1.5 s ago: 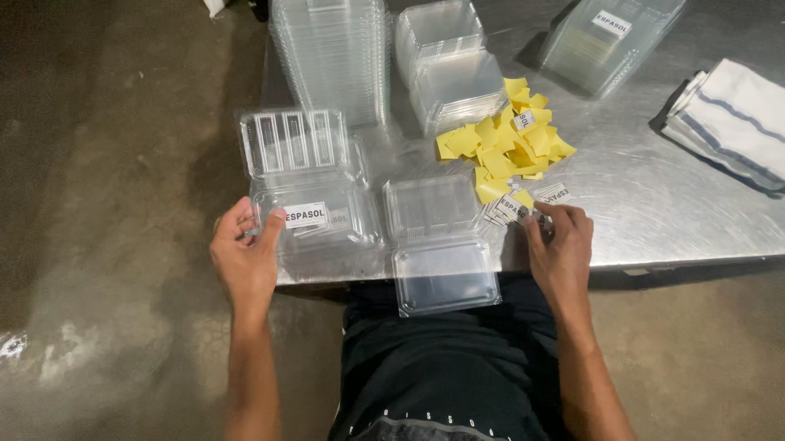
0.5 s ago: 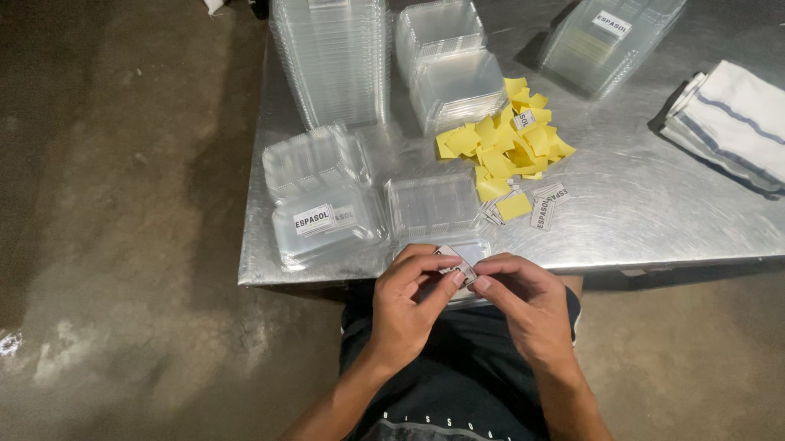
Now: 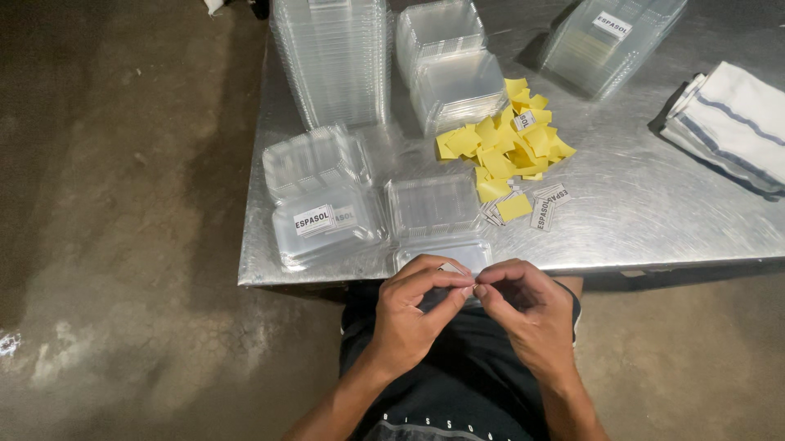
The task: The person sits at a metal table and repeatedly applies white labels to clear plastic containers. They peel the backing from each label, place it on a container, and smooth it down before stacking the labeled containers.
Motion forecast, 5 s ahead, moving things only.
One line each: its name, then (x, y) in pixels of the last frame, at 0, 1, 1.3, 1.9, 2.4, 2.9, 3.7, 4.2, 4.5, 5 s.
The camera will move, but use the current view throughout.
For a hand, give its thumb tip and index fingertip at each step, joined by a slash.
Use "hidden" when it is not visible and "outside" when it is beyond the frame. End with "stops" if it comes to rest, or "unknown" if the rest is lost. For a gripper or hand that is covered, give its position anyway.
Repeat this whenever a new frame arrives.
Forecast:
white ESPASOL label: (455, 274) (454, 280) (449, 276) (445, 273) (463, 278) (425, 257) (479, 259) (448, 272) (445, 267) (446, 266)
left hand: (467, 291)/(470, 281) (471, 300)/(469, 290) (466, 295)/(464, 285) (468, 296)/(463, 286) (448, 286)/(450, 285) (425, 269)/(410, 247) (431, 291)/(418, 267) (436, 282)/(426, 280) (430, 277)/(422, 277) (432, 275)/(423, 279)
right hand: (481, 290)/(484, 278) (484, 285)/(497, 278) (482, 291)/(497, 277) (479, 288)/(494, 275) (497, 246)/(512, 233) (470, 265)/(477, 250) (493, 261)/(491, 261) (464, 271)/(471, 270) (460, 265)/(467, 263) (458, 263)/(468, 261)

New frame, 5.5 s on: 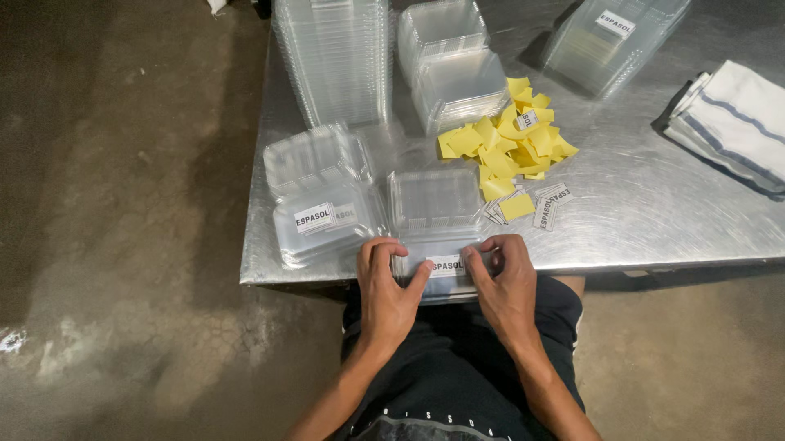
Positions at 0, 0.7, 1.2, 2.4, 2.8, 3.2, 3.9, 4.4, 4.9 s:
clear plastic clamshell container: (438, 235) (446, 243) (453, 244) (318, 189) (335, 188) (328, 187) stops
white ESPASOL label: (445, 265) (454, 278) (461, 284) (315, 217) (337, 212) (329, 206) stops
pile of yellow backing papers: (510, 140) (510, 140) (510, 140) (510, 140) (510, 140) (510, 140) (512, 121) stops
left hand: (430, 265)/(403, 253) (425, 274)/(396, 253) (432, 275)/(406, 252) (293, 213)/(274, 202) (338, 211)/(302, 185) (378, 230)/(366, 206) (439, 290)/(432, 254) (437, 289)/(430, 254) (471, 266)/(463, 244)
right hand: (465, 251)/(488, 247) (481, 262)/(505, 253) (493, 258)/(508, 252) (489, 262)/(504, 244) (493, 235)/(500, 222) (513, 203)/(536, 190) (498, 161)/(520, 125) (514, 212)/(531, 191) (508, 242)/(517, 233)

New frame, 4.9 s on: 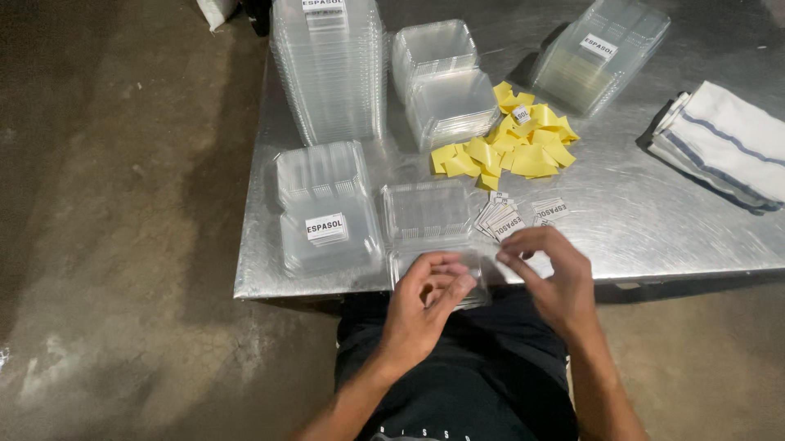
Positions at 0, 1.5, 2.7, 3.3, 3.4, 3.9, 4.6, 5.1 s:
white ESPASOL label: hidden (447, 271) (455, 284) (454, 284) (454, 284) (460, 290) (435, 274) (446, 271)
white ESPASOL label: hidden (485, 248) (517, 235) stops
left hand: (466, 282)/(459, 261) (447, 271)/(447, 259) (466, 301)/(468, 290) (468, 305)/(467, 292) (468, 306)/(463, 292) (448, 294)/(449, 295) (444, 282)/(421, 260) (432, 282)/(427, 279)
right hand: (502, 258)/(510, 250) (503, 253)/(509, 245) (479, 292)/(496, 286) (479, 296)/(492, 287) (479, 295)/(493, 286) (490, 268)/(502, 261) (452, 294)/(459, 278) (466, 276)/(471, 270)

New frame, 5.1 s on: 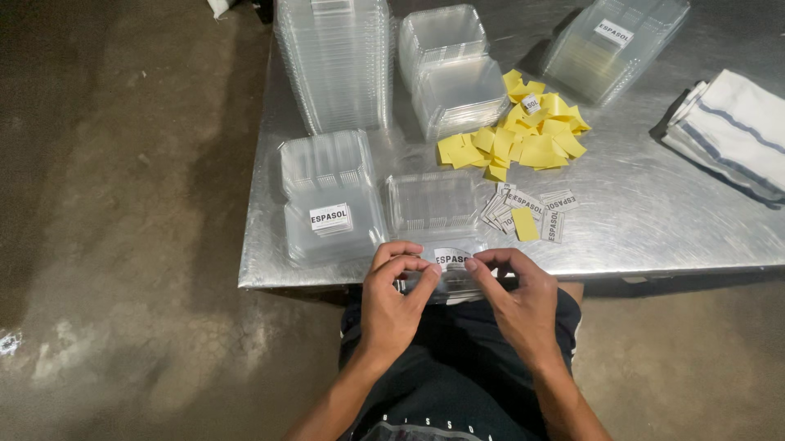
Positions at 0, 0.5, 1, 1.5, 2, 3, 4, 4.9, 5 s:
clear plastic clamshell container: (435, 236) (436, 235) (436, 235) (434, 234) (435, 233) (408, 217) (315, 190) stops
clear plastic clamshell container: hidden hidden hidden hidden hidden (461, 249) (434, 218) stops
white ESPASOL label: (453, 258) (450, 264) (445, 263) (443, 261) (441, 259) (395, 234) (304, 211) stops
white ESPASOL label: (525, 223) (525, 223) (525, 223) (525, 223) (525, 223) (525, 223) (503, 251) (464, 283) (461, 282)
left hand: (438, 270)/(432, 266) (436, 274)/(429, 273) (432, 271)/(422, 273) (433, 268)/(417, 265) (423, 258)/(403, 252) (426, 265)/(418, 205) (472, 272)/(461, 244) (476, 290)/(472, 278) (476, 292)/(473, 278)
right hand: (473, 264)/(478, 258) (469, 257)/(478, 257) (459, 259)/(469, 256) (456, 254)/(482, 250) (468, 246)/(491, 238) (521, 273)/(519, 246) (513, 255)/(520, 250) (492, 285)/(511, 275) (490, 287)/(507, 277)

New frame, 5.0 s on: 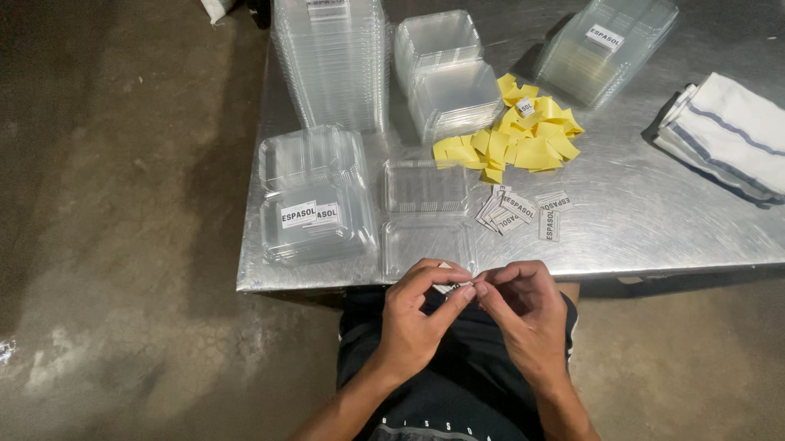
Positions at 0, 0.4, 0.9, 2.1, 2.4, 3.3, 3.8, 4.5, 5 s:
white ESPASOL label: (454, 282) (455, 282) (451, 284) (446, 259) (451, 272) (430, 256) (441, 254) stops
left hand: (469, 292)/(466, 278) (469, 296)/(468, 283) (467, 301)/(464, 283) (462, 289)/(454, 283) (436, 279)/(436, 284) (442, 268)/(411, 243) (428, 260)/(422, 261) (425, 254)/(414, 261) (428, 255)/(412, 260)
right hand: (483, 287)/(500, 277) (480, 292)/(505, 287) (483, 296)/(501, 283) (471, 280)/(493, 280) (492, 247)/(504, 241) (450, 267)/(455, 255) (457, 246)/(464, 245) (447, 243)/(457, 245) (447, 244)/(459, 244)

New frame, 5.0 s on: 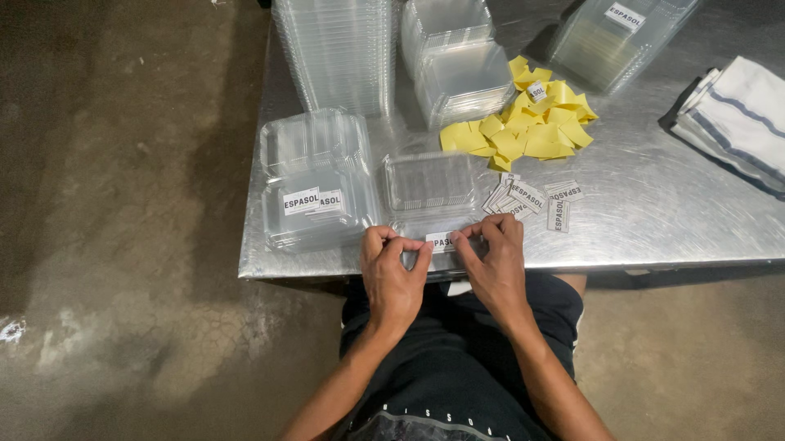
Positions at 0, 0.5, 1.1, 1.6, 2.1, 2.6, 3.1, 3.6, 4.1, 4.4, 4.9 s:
clear plastic clamshell container: (433, 213) (434, 211) (461, 228) (458, 224) (361, 213) (298, 169) (324, 182) stops
clear plastic clamshell container: hidden hidden hidden hidden (480, 236) (434, 217) stops
white ESPASOL label: (443, 243) (445, 238) (440, 251) (451, 253) (357, 223) (283, 201) (321, 200) stops
white ESPASOL label: hidden hidden hidden hidden hidden hidden (526, 193) (519, 204) (488, 264) (477, 259) (471, 270)
left hand: (434, 246)/(418, 251) (451, 268)/(415, 219) (472, 301)/(455, 229) (477, 288)/(457, 233) (322, 287)/(331, 218) (308, 239)/(292, 179) (400, 242)/(390, 207) (476, 263)/(476, 238) (484, 265)/(485, 256) (486, 281)/(488, 270) (483, 293)/(486, 284)
right hand: (454, 235)/(466, 235) (477, 232)/(497, 226) (520, 287)/(519, 232) (487, 301)/(516, 229) (549, 279)/(579, 239) (489, 273)/(507, 246) (519, 224)/(528, 209) (527, 218)/(535, 219) (511, 272)/(509, 258) (501, 273)/(509, 264) (497, 284)/(516, 279)

